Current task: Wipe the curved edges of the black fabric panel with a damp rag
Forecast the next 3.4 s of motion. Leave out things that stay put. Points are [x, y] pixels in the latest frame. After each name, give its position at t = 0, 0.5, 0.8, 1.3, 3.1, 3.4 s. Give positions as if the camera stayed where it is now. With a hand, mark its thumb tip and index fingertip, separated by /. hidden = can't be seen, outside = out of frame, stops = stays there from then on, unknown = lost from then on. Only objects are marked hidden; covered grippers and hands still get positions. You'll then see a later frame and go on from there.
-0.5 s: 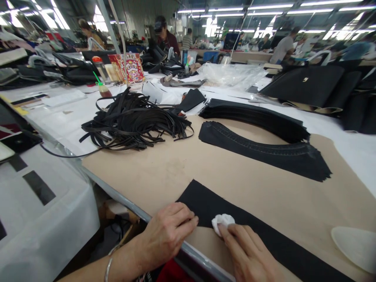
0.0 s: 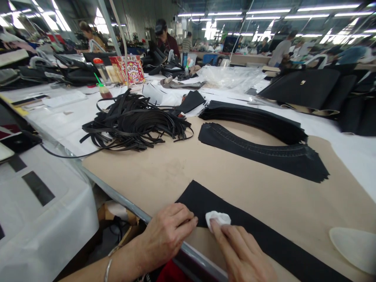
curved black fabric panel: [277, 248] [272, 236] [292, 256] [276, 246] [257, 244] [287, 272]
white rag: [217, 219] [250, 222] [222, 229] [189, 220] hidden outside
left hand: [189, 226]/[200, 222] [187, 226]/[201, 223] [184, 210]/[194, 212] [178, 238]/[190, 228] [176, 203]/[179, 198] [181, 210]/[178, 211]
right hand: [225, 244]/[209, 222] [268, 247]/[252, 227] [236, 234]/[223, 227] [204, 231]/[191, 230] unknown

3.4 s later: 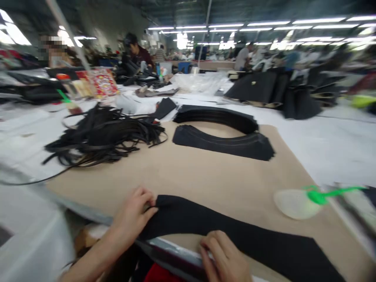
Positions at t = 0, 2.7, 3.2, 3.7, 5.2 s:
curved black fabric panel: [240, 235] [245, 243] [247, 243] [228, 236] [205, 217]
white rag: [210, 255] [344, 255] [336, 250] hidden [197, 190]
left hand: [157, 207]/[154, 210] [186, 184]/[188, 179] [201, 213]/[215, 212] [189, 202]/[200, 196] [181, 195]/[191, 187]
right hand: [208, 247]/[203, 253] [356, 274]/[326, 258] [307, 239]/[316, 255] unknown

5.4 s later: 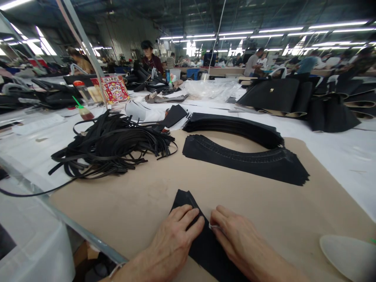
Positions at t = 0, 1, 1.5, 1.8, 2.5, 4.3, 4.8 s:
curved black fabric panel: [223, 268] [217, 250] [213, 239] [212, 236] [232, 260] outside [233, 254]
white rag: [213, 225] [203, 202] [187, 199] [185, 192] [243, 226] hidden [267, 281]
left hand: [192, 228]/[205, 219] [196, 234]/[206, 220] [201, 231]/[206, 220] [201, 227]/[205, 221] [185, 216]/[195, 212] [175, 235]/[192, 232] [160, 253]/[182, 237]
right hand: [219, 226]/[215, 234] [202, 200]/[199, 206] [191, 195]/[189, 200] [186, 189]/[185, 194] [235, 206]/[230, 213] unknown

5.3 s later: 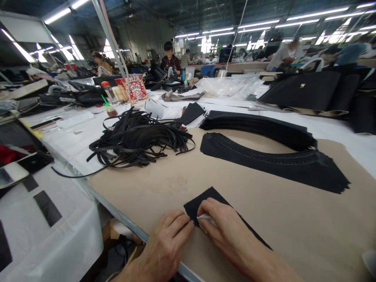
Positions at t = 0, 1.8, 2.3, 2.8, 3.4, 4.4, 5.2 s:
curved black fabric panel: [250, 230] outside outside [246, 273] outside outside outside
right hand: [205, 218]/[200, 223] outside outside outside outside outside outside

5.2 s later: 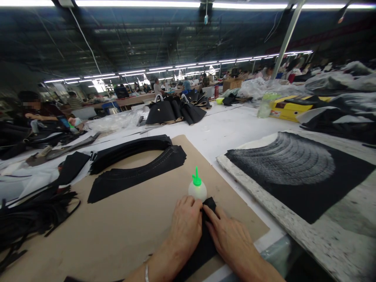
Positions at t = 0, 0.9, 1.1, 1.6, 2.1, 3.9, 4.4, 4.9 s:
curved black fabric panel: [194, 262] [183, 260] [196, 264] [182, 269] [180, 275] outside outside outside
white rag: hidden [250, 239] [252, 244] [257, 245] [258, 235] hidden hidden hidden
left hand: [198, 213]/[205, 214] [203, 213]/[205, 208] [206, 214]/[212, 210] [202, 211]/[207, 205] [175, 248]/[185, 246] outside outside outside
right hand: [210, 222]/[203, 206] [212, 210]/[211, 215] [212, 211]/[210, 215] [212, 211]/[212, 215] [218, 212]/[211, 211] unknown

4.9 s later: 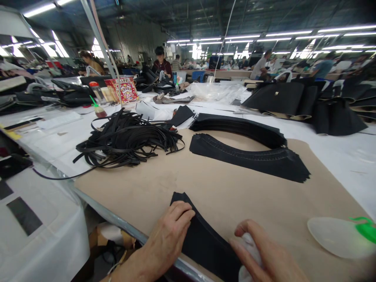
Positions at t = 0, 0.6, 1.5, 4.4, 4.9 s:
curved black fabric panel: [226, 265] [204, 253] [206, 253] outside outside
white rag: hidden [198, 211] [206, 219] hidden outside
squeeze bottle with green nozzle: [341, 237] [341, 237] [341, 237] [341, 237] [356, 246]
left hand: [187, 221]/[199, 215] [188, 218]/[200, 215] [186, 220]/[197, 213] [298, 237]/[303, 214] outside

